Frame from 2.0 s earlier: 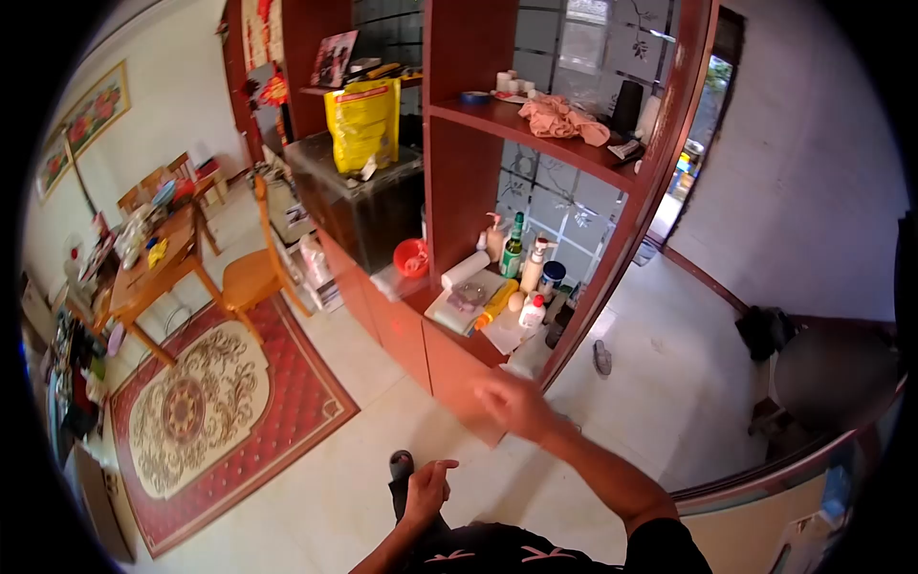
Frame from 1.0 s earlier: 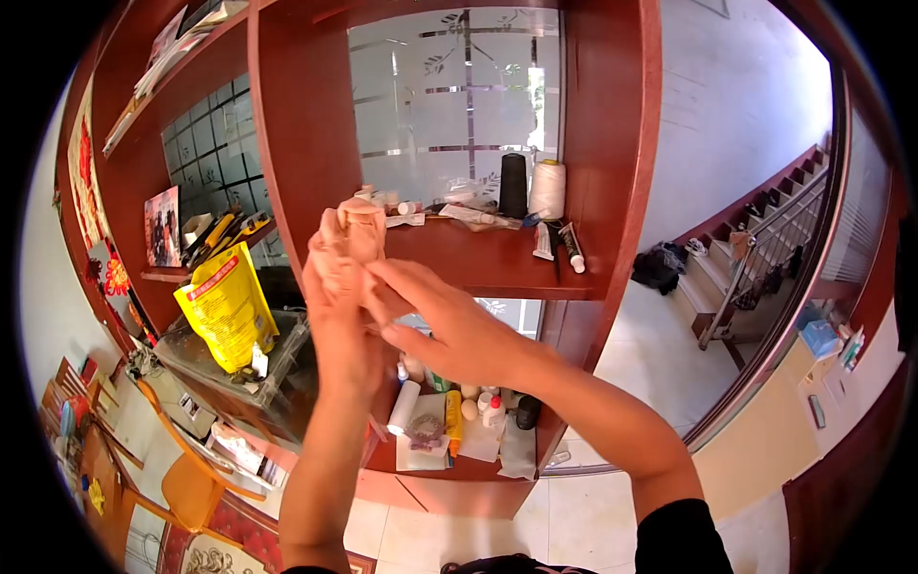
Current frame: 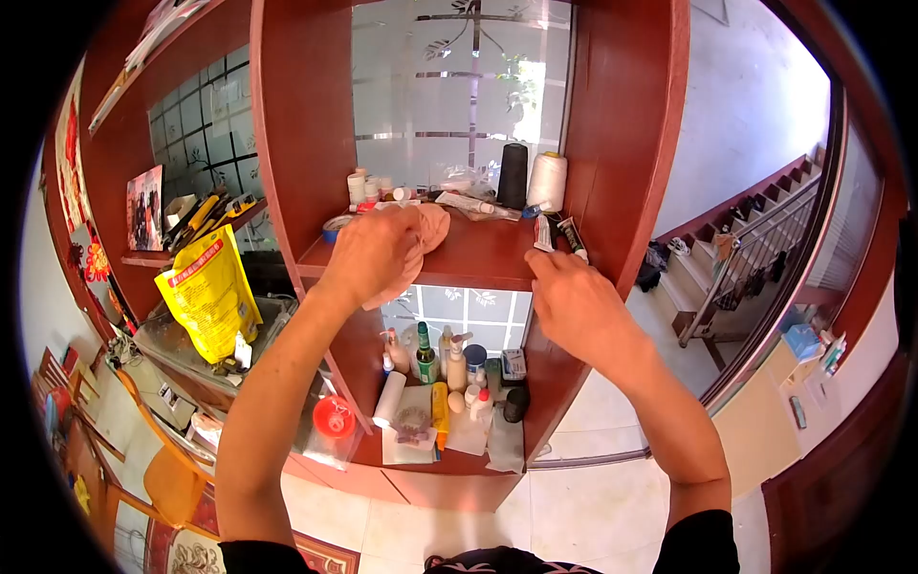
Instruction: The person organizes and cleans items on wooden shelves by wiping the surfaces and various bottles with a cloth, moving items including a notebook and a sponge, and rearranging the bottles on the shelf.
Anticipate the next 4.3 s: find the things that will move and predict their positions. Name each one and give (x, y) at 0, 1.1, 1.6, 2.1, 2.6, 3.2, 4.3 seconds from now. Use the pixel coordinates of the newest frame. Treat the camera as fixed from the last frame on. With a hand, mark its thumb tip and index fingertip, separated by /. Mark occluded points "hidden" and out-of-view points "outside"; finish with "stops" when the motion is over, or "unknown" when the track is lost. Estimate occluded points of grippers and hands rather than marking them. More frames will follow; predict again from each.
pink cloth: (413, 241) (387, 200) (452, 252) (453, 252) (498, 242) (390, 201) (486, 242)
left hand: (408, 234)/(410, 226) (381, 218)/(368, 198) (481, 294)/(464, 252) (485, 297)/(474, 252) (528, 245)/(525, 239) (361, 163)/(380, 164) (453, 220)/(460, 217)
right hand: (545, 286)/(539, 255) (564, 250)/(550, 220) (563, 302)/(564, 265) (576, 259)/(567, 255) (565, 255)/(552, 244) (444, 224)/(449, 182) (483, 247)/(463, 228)

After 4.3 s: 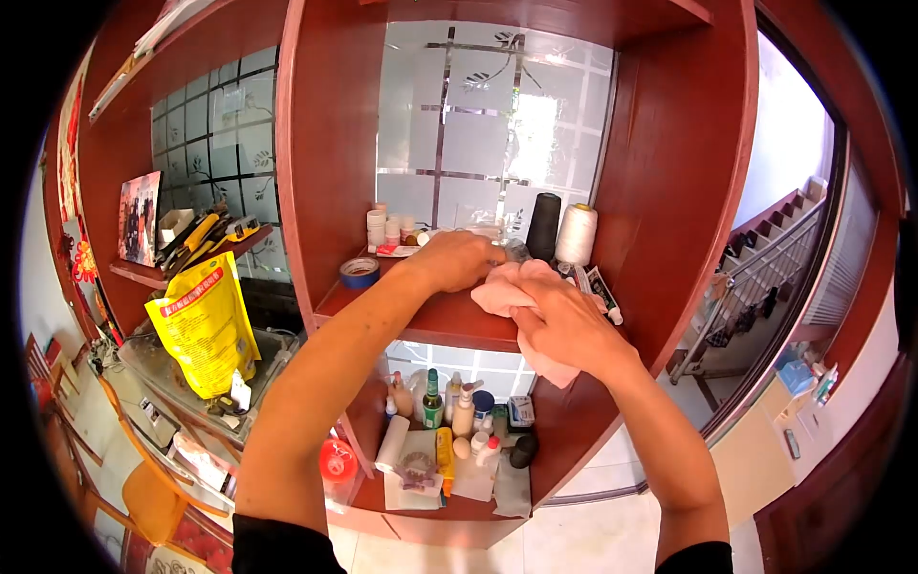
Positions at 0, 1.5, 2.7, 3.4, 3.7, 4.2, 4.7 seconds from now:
pink cloth: (528, 301) (549, 320) (522, 296) (496, 279) (490, 293) (480, 297) (461, 264)
left hand: (485, 272)/(492, 269) (516, 283)/(532, 285) (489, 219)/(509, 214) (472, 240)/(467, 230) (462, 252)/(471, 240) (459, 223)/(460, 211) (379, 283)/(383, 269)
right hand: (532, 311)/(509, 288) (543, 347)/(547, 316) (520, 321)/(514, 295) (488, 307)/(493, 292) (490, 319)/(488, 293) (485, 330)/(479, 294) (445, 273)/(446, 274)

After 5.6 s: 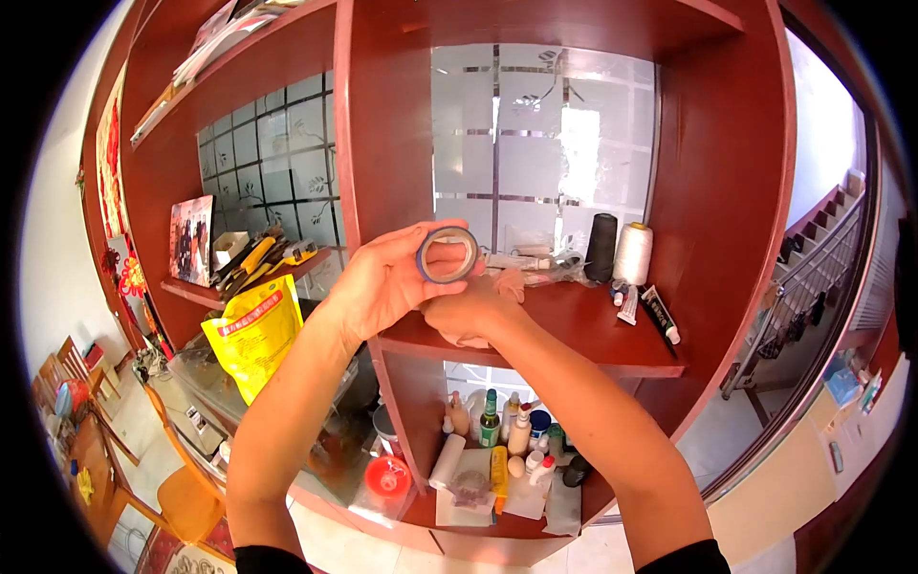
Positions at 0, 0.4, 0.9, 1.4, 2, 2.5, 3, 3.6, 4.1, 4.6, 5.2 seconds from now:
pink cloth: (492, 298) (468, 316) (582, 327) (554, 334) (528, 370) (561, 402) (624, 355) (645, 422) (605, 345) (544, 323) (580, 324)
blue tape roll: (448, 255) (471, 269) (512, 320) (553, 407) (486, 365) (557, 405) (560, 323) (658, 340) (483, 312) (473, 260) (461, 289)
left hand: (419, 221)/(460, 223) (460, 278)/(465, 240) (505, 347)/(510, 284) (551, 428)/(543, 355) (467, 380)/(501, 352) (552, 431)/(547, 422) (548, 333)/(547, 320) (639, 346)/(639, 334) (470, 321)/(468, 307) (461, 267)/(460, 257) (445, 284)/(453, 278)
right hand: (430, 299)/(430, 307) (451, 340)/(438, 324) (584, 350)/(580, 327) (572, 341)/(563, 319) (535, 420)/(520, 403) (567, 419)/(546, 395) (641, 403)/(625, 369) (645, 469)/(651, 445) (595, 373)/(592, 332) (523, 322)/(500, 320) (578, 310)/(566, 295)

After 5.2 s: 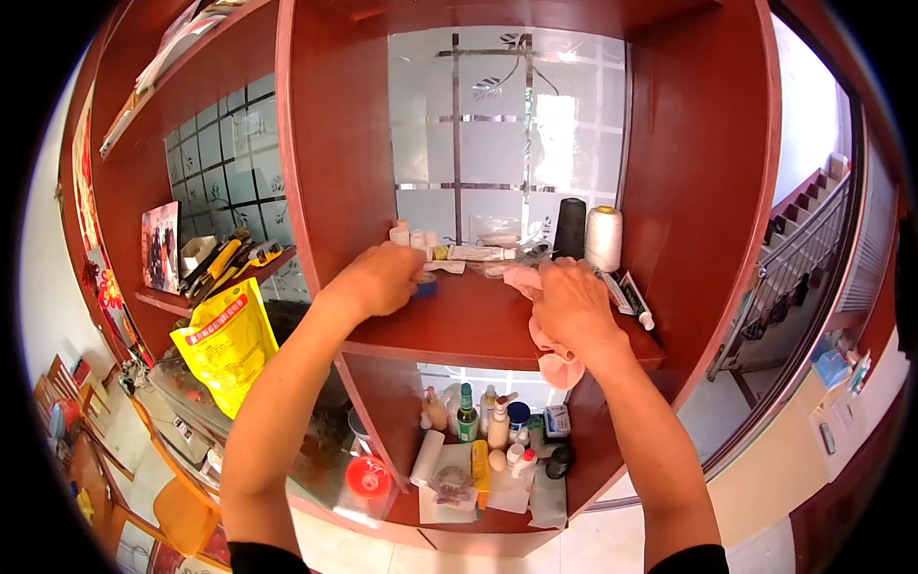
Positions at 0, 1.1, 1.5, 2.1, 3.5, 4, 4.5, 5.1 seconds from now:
pink cloth: (548, 316) (528, 195) (544, 201) (510, 198) (496, 241) (455, 295) (546, 195) (526, 206)
white tube with blue label: (479, 253) (500, 220) (510, 205) (514, 150) (444, 178) (412, 211) (444, 232) (475, 252)
left hand: (404, 279)/(413, 273) (533, 220)/(521, 185) (500, 192)/(522, 191) (504, 215)/(506, 192) (454, 186)/(446, 192) (411, 225)/(413, 217) (460, 241)/(460, 241) (413, 282)/(423, 259)
right hand: (546, 301)/(533, 285) (517, 162)/(532, 143) (547, 154)/(547, 159) (508, 182)/(517, 149) (481, 217)/(485, 198) (455, 299)/(446, 288) (553, 187)/(563, 174) (527, 190)/(534, 178)

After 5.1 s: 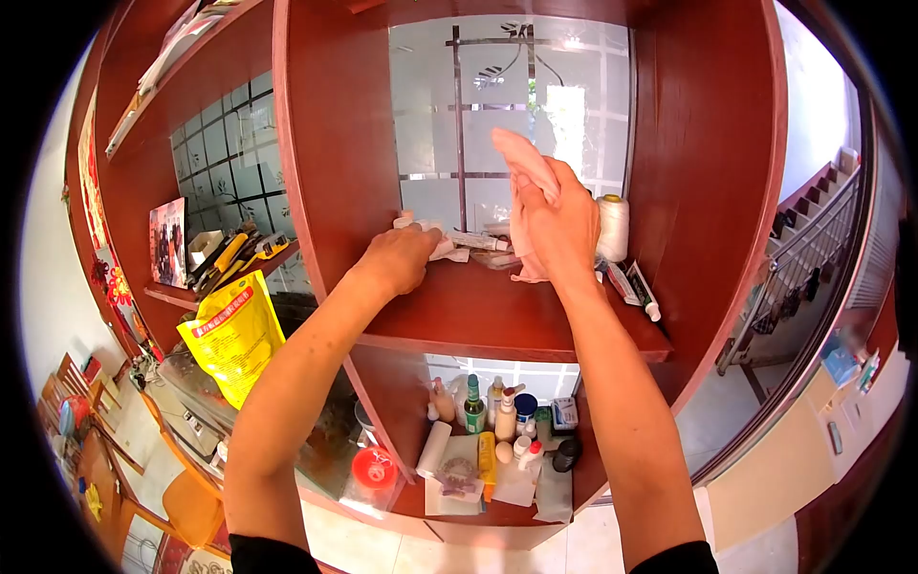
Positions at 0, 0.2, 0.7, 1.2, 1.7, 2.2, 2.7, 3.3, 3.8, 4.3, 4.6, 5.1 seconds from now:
pink cloth: (528, 194) (528, 198) (544, 189) (496, 282) (496, 281) (498, 288) (502, 289) (498, 304) (499, 303) (498, 301) (497, 296) (456, 276)
white tube with blue label: (479, 241) (479, 241) (501, 243) hidden hidden hidden (468, 238) (468, 238) (468, 238) (468, 238) (468, 238) hidden
small white pill bottle: hidden hidden hidden hidden hidden (440, 308) (432, 307) (420, 191) (421, 201) (421, 210) stops
left hand: (417, 272)/(427, 249) (432, 266)/(437, 242) (486, 246)/(485, 238) (480, 235)/(480, 231) (461, 227)/(458, 224) (463, 242)/(465, 237) (439, 302)/(432, 291) (416, 202)/(420, 185) (411, 205)/(418, 193) (415, 270)/(424, 239) (408, 271)/(406, 252) (424, 266)/(425, 262)
right hand: (528, 177)/(537, 165) (531, 182)/(537, 167) (547, 175)/(560, 157) (512, 296)/(496, 270) (477, 264)/(486, 265) (517, 310)/(500, 280) (518, 310)/(506, 287) (515, 325)/(502, 304) (515, 329)/(497, 297) (516, 329)/(496, 296) (512, 319)/(497, 292) (463, 303)/(448, 284)

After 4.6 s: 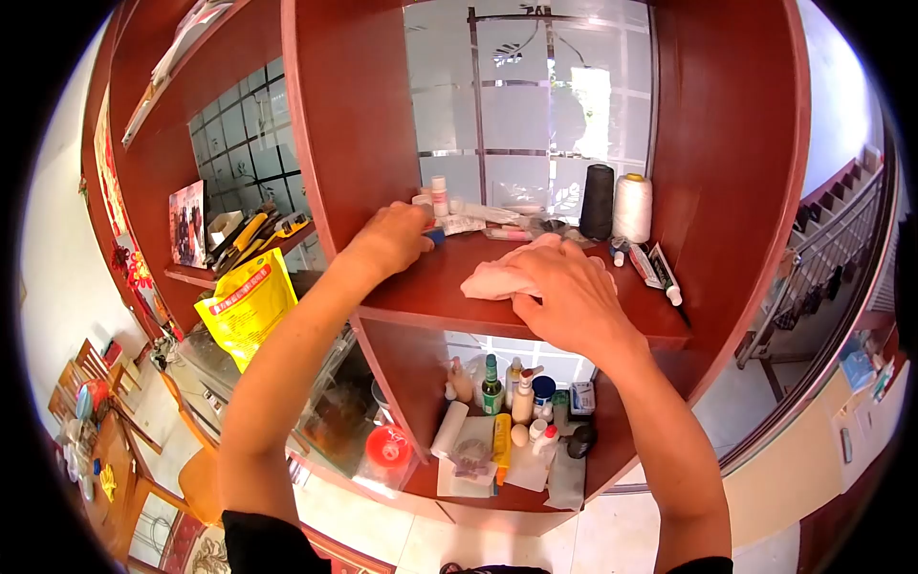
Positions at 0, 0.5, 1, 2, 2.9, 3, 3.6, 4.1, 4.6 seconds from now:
pink cloth: (514, 273) (473, 252) (421, 199) (395, 241) (363, 312) (338, 368) (450, 286) (566, 297) (482, 311)
blue tape roll: (430, 237) hidden hidden hidden hidden (460, 242) (471, 238) stops
flattened white and red tube: (456, 225) hidden hidden (454, 206) (451, 223) (453, 222) (474, 223) stops
left hand: (425, 247)/(423, 229) (442, 242)/(443, 239) (434, 220)/(409, 177) (428, 244)/(427, 235) (378, 313)/(375, 308) (339, 331)/(348, 315) (482, 324)/(493, 272) (559, 346)/(601, 317) (493, 343)/(510, 310)
right hand: (528, 297)/(514, 269) (479, 279)/(465, 260) (445, 171)/(428, 185) (461, 217)/(473, 203) (452, 241)/(461, 213) (447, 228)/(459, 205) (548, 343)/(542, 324) (648, 336)/(649, 307) (624, 349)/(618, 311)

